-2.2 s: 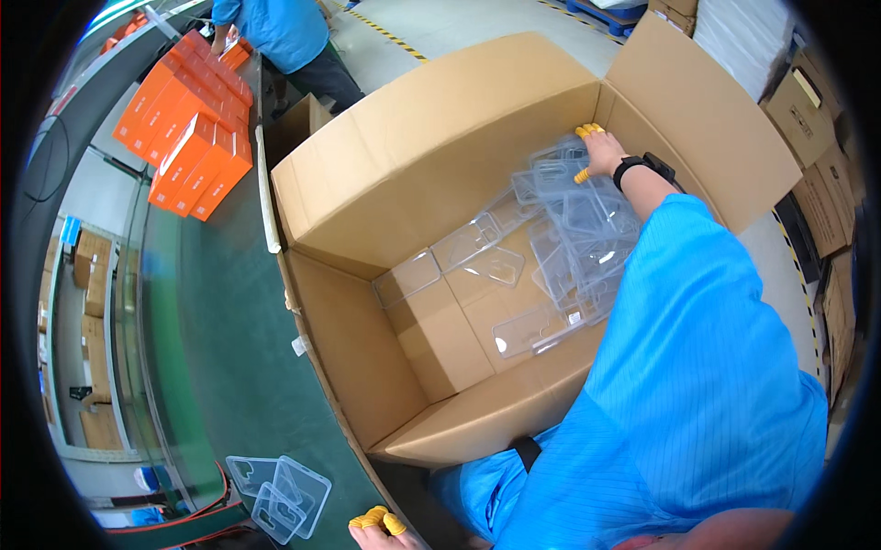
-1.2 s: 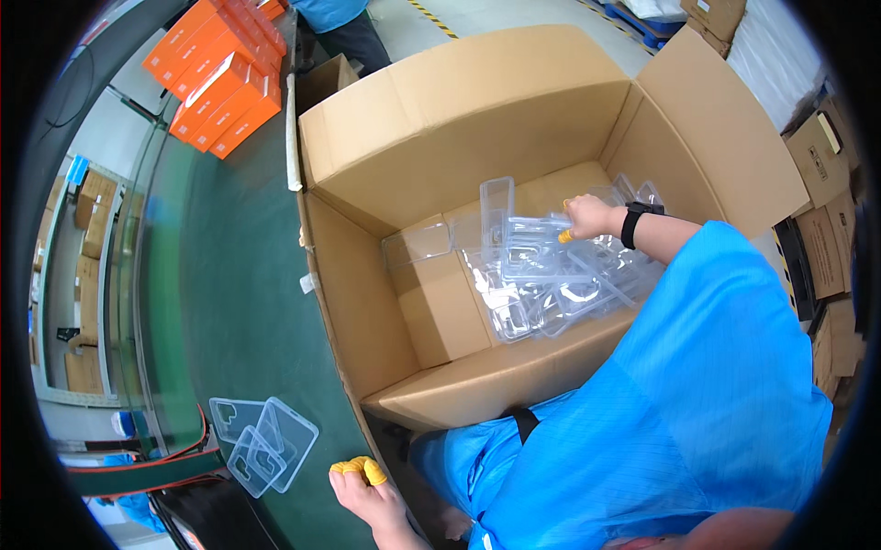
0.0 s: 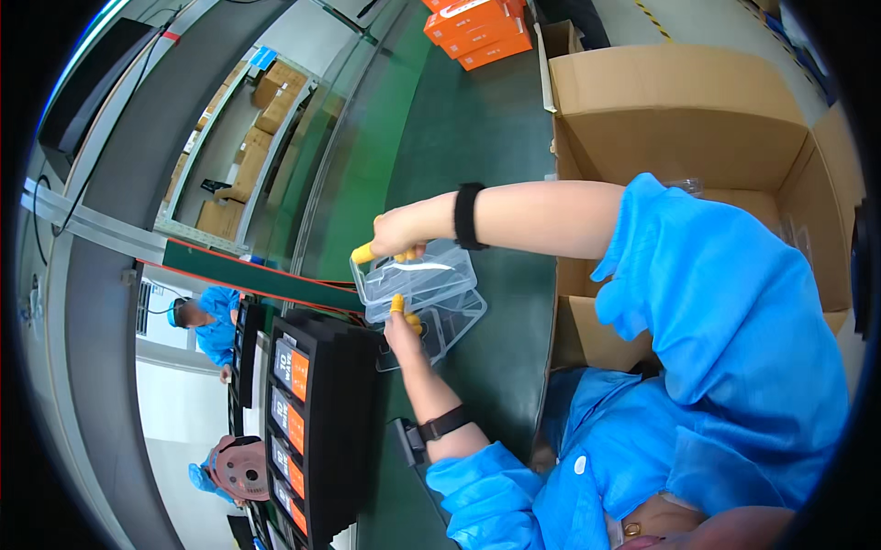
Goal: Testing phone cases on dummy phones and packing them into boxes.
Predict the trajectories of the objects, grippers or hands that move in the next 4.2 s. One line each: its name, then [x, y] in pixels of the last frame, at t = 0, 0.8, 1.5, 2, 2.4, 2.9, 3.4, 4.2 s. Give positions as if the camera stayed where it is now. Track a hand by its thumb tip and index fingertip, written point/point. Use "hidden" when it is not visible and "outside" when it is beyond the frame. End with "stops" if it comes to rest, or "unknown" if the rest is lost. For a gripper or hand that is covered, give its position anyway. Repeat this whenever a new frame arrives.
large bunch of clear phone cases: [722, 242] [722, 242] [722, 242] [679, 251] [653, 235] [620, 124] [410, 210] [451, 207]
clear phone case: hidden hidden hidden hidden hidden hidden [323, 277] [411, 303]
left hand: [394, 299]/[407, 305] [632, 314]/[657, 297] [509, 354]/[515, 365] [513, 347]/[522, 358] [522, 340]/[527, 355] [522, 330]/[526, 342] [341, 288]/[343, 283] [383, 317]/[392, 313]
right hand: [370, 254]/[392, 255] [444, 257]/[408, 267] [733, 275]/[734, 240] [695, 300]/[698, 291] [670, 281]/[670, 279] [668, 161]/[660, 161] [439, 215]/[431, 208] [433, 179]/[418, 158]

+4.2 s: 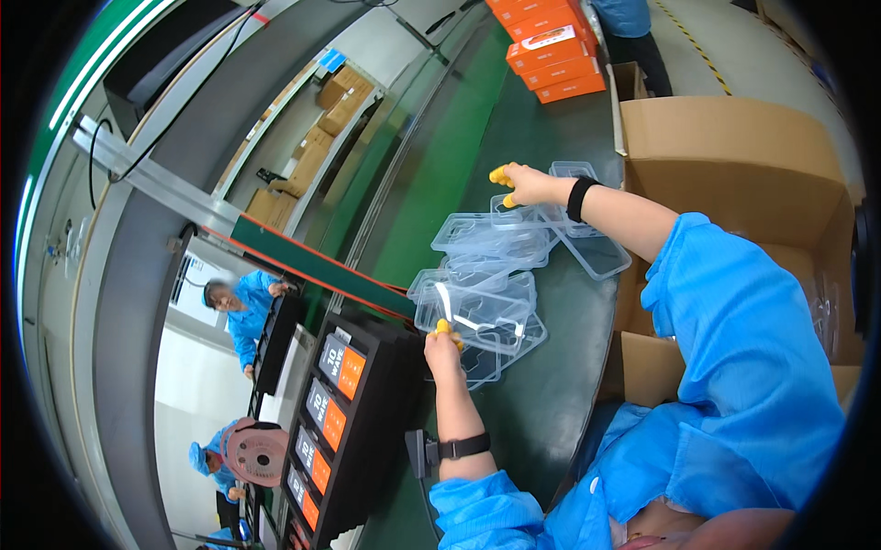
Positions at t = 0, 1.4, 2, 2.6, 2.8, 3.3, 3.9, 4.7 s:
large bunch of clear phone cases: [523, 231] [553, 215] [506, 222] [511, 215] stops
black foam tray of phones: hidden hidden hidden outside outside [291, 542] [300, 545] outside
clear phone case: [475, 316] [506, 373] stops
orange dummy phone: hidden hidden hidden [294, 528] [294, 528] [294, 528] [340, 543] outside
orange dummy phone: hidden hidden hidden [289, 544] [289, 544] [289, 544] outside outside
left hand: [440, 327]/[448, 325] [476, 417]/[461, 413] [451, 493]/[438, 492] [457, 462]/[483, 418] [476, 468]/[506, 428] [322, 540]/[315, 541] [309, 534]/[305, 535] outside
right hand: [507, 202]/[495, 180] [617, 216]/[614, 227] [530, 201]/[533, 179] [378, 481]/[354, 477] [369, 502]/[344, 485] [471, 494]/[463, 483] [474, 481]/[470, 472] [446, 490]/[441, 481]

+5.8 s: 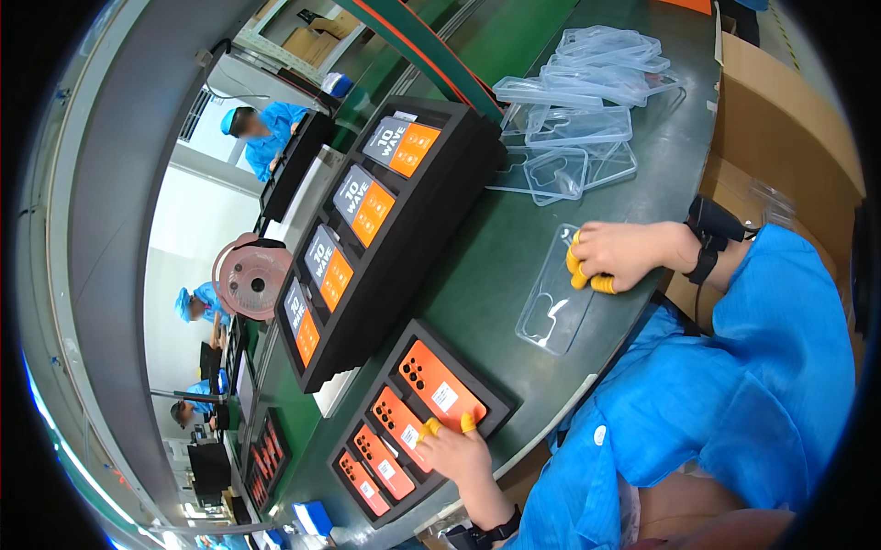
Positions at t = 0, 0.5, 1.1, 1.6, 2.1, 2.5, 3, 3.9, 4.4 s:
clear phone case: [557, 289] [563, 323] [559, 325] [540, 321] [522, 349] [460, 372] [410, 395] [441, 394] [441, 394]
clear phone case: [556, 175] [556, 175] [556, 175] [556, 175] [556, 175] [556, 175] [556, 175] [562, 174] [539, 296]
orange dummy phone: [442, 385] [435, 389] [561, 317] [540, 318] [522, 349] [460, 372] [410, 395] [441, 394] [441, 394]
left hand: [461, 415]/[431, 425] [432, 401]/[427, 390] [557, 371]/[513, 331] [557, 385]/[475, 351] [510, 375]/[493, 376] [533, 401]/[505, 376] [451, 425]/[454, 416] [477, 425]/[458, 429] [434, 450]/[411, 461]
right hand: [595, 284]/[582, 280] [594, 319]/[591, 305] [592, 322]/[579, 308] [572, 348]/[521, 283] [543, 357]/[519, 311] [475, 391]/[474, 349] [422, 383]/[422, 365] [573, 201]/[563, 183] [587, 288]/[574, 268]

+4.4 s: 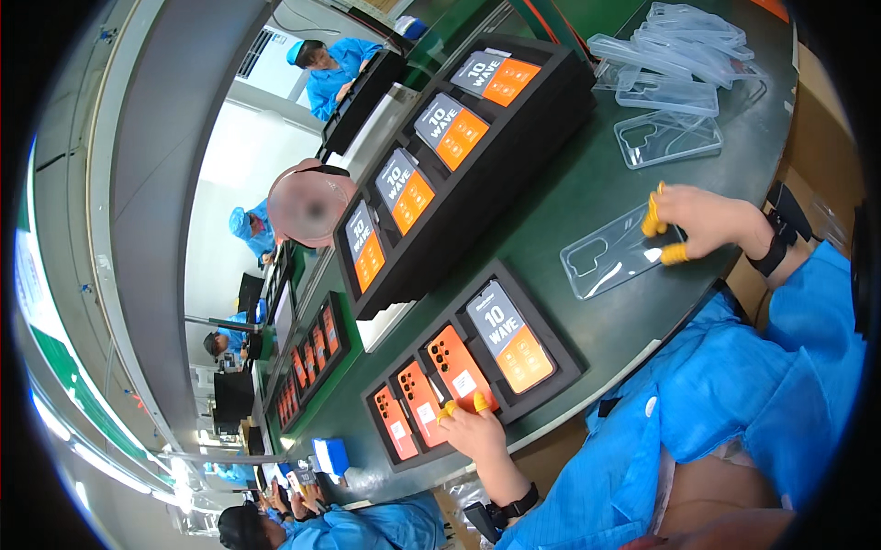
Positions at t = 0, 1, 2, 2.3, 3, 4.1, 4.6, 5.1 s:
clear phone case: [619, 252] [619, 279] [628, 277] [619, 298] [542, 306] [459, 375] stops
clear phone case: [668, 139] [668, 139] [668, 139] [668, 139] [668, 139] [668, 139] [668, 139] [635, 178]
orange dummy phone: [461, 371] [591, 248] [628, 274] [619, 298] [542, 306] [459, 375] stops
orange dummy phone: [423, 404] [423, 404] [423, 404] [423, 404] [423, 404] [421, 405] [424, 401] [401, 416]
left hand: [476, 398]/[450, 407] [594, 317]/[548, 280] [622, 313]/[603, 301] [583, 356]/[580, 314] [589, 353]/[579, 338] [409, 399]/[412, 394] [434, 413]/[424, 418] [391, 422]/[396, 416]
right hand: [666, 254]/[656, 231] [612, 254]/[611, 234] [637, 313]/[610, 218] [637, 302]/[621, 269] [562, 327]/[560, 299] [459, 389]/[465, 376] [578, 260]/[580, 233] [652, 215]/[646, 204]

